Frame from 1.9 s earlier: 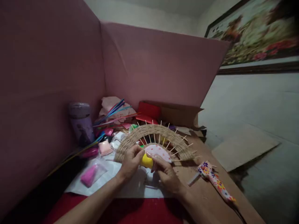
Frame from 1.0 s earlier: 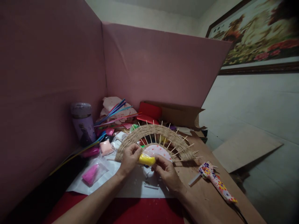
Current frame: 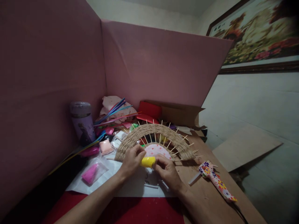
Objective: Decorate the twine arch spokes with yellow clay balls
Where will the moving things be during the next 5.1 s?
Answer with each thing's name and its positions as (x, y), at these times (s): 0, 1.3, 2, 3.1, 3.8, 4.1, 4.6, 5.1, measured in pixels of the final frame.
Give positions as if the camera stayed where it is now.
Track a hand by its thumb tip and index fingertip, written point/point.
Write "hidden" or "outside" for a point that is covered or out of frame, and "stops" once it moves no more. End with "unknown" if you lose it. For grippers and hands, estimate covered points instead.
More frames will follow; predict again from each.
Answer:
yellow clay: (148, 162) (155, 153) (151, 155) (145, 152) (146, 154) (151, 153) (149, 154) (147, 153)
clear plastic clay wrapper: (149, 161) (154, 156) (152, 157) (147, 154) (148, 155) stops
left hand: (145, 151)/(144, 154) (150, 161)/(149, 169) (150, 163)/(148, 171) (146, 163)/(148, 168) (150, 167)/(151, 173) (150, 158)/(150, 164) (152, 154)/(150, 151) (149, 149)/(146, 151)
right hand: (152, 162)/(151, 167) (158, 164)/(153, 162) (161, 167)/(152, 157) (156, 166)/(148, 159) (157, 167)/(148, 160) (155, 159)/(153, 159) (154, 158)/(151, 160) (154, 159)/(155, 161)

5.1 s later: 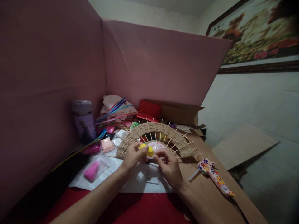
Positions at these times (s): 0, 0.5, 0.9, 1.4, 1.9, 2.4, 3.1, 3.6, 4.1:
yellow clay: (147, 150) (148, 150) (147, 152) (148, 154) (151, 154) (148, 153) (153, 158) (151, 153) (149, 156)
left hand: (149, 146)/(146, 149) (150, 147)/(147, 149) (150, 148)/(146, 150) (154, 153)/(149, 154) (148, 146)/(146, 152) (143, 144)/(142, 150) (149, 151)/(147, 157) (141, 143)/(139, 149) unknown
right hand: (155, 156)/(156, 158) (157, 153)/(154, 154) (154, 158)/(152, 153) (153, 159)/(154, 157) (156, 159)/(158, 160) (155, 159)/(153, 158) (153, 160)/(152, 157) (158, 156)/(157, 156) (152, 161)/(149, 156)

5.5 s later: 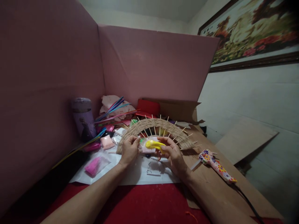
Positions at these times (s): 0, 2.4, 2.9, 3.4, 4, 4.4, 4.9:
yellow clay: (155, 145) (165, 149) (168, 149) (167, 152) (164, 153) (167, 150) (173, 149)
clear plastic clay wrapper: (147, 146) (146, 144) (150, 145) (152, 145) (153, 145) (153, 145) (162, 131)
left hand: (141, 138)/(139, 142) (138, 135)/(137, 140) (141, 136)/(139, 141) (145, 137)/(146, 141) (148, 139)/(145, 144) (149, 140)/(147, 145) (147, 139)/(146, 145)
right hand: (161, 145)/(158, 140) (163, 142)/(160, 139) (163, 142)/(160, 140) (156, 145)/(159, 150) (161, 140)/(158, 149) (156, 144)/(160, 152) (168, 135)/(169, 141)

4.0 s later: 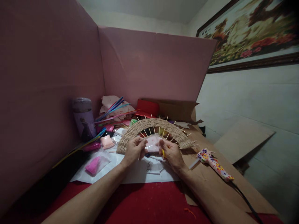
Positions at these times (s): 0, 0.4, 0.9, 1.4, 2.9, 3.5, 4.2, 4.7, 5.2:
yellow clay: (164, 152) (167, 149) (172, 148) hidden hidden (180, 135) (183, 144) (159, 145) (166, 149)
clear plastic clay wrapper: (153, 144) (153, 145) (162, 130) (185, 117) hidden hidden hidden hidden hidden
left hand: (148, 139)/(145, 144) (149, 139)/(146, 144) (146, 138)/(146, 144) (150, 144)/(150, 151) (147, 145)/(149, 150) (146, 143)/(147, 147) (152, 153)/(153, 156) (152, 148)/(150, 152) (150, 147)/(149, 153)
right hand: (160, 139)/(158, 148) (156, 144)/(159, 151) (167, 134)/(168, 140) (191, 120)/(188, 122) (187, 102)/(189, 116) (181, 130)/(177, 129) (185, 127)/(181, 141) (161, 140)/(158, 136) (164, 138)/(161, 144)

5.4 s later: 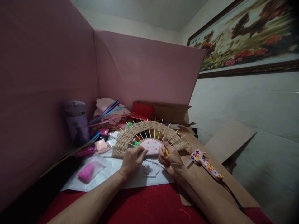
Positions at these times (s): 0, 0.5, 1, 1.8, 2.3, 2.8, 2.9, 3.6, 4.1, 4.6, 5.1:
yellow clay: (167, 153) (161, 147) (165, 155) (161, 149) (168, 150) (169, 147) (168, 148) (175, 145) (174, 146) (174, 148) (169, 153)
long twine scrap: (163, 169) (163, 169) (163, 169) (163, 169) (163, 169) (163, 169) (163, 169) (172, 174) (165, 188) hidden hidden
left hand: (146, 150)/(144, 157) (147, 150)/(145, 157) (147, 151)/(145, 158) (148, 152)/(145, 158) (148, 152)/(146, 158) (147, 150)/(145, 154) (147, 151)/(146, 154) (158, 169)/(162, 167) (163, 174)/(163, 174) (169, 194)/(165, 182) (156, 153)/(157, 157)
right hand: (165, 137)/(165, 153) (163, 138)/(154, 141) (162, 138)/(163, 150) (166, 136)/(157, 141) (168, 135)/(165, 147) (170, 135)/(167, 142) (170, 136)/(167, 143) (179, 131)/(175, 142) (177, 131)/(174, 143) (175, 132)/(173, 143) (170, 138)/(167, 152)

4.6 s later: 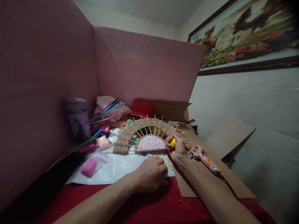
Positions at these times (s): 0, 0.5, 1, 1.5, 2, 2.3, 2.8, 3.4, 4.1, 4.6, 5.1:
yellow clay: (173, 143) (169, 148) (141, 152) (151, 144) (140, 152) (150, 146) (143, 149) (150, 148) (150, 148) (151, 147) (147, 147)
left hand: (169, 187)/(165, 176) (157, 148)/(157, 153) (141, 133)/(145, 148) (147, 136)/(151, 137) (140, 133)/(144, 149) (146, 135)/(153, 138) (150, 140)/(152, 142) (152, 142)/(156, 142) (151, 142)/(154, 142) (149, 140)/(155, 142) (150, 143)/(151, 143)
right hand: (175, 128)/(172, 139) (170, 134)/(167, 147) (154, 154)/(148, 140) (149, 151)/(150, 140) (146, 159)/(145, 144) (147, 152)/(148, 141) (145, 157)/(146, 139) (151, 151)/(147, 143) (148, 151)/(148, 139) (151, 147)/(150, 142) (151, 149)/(147, 142)

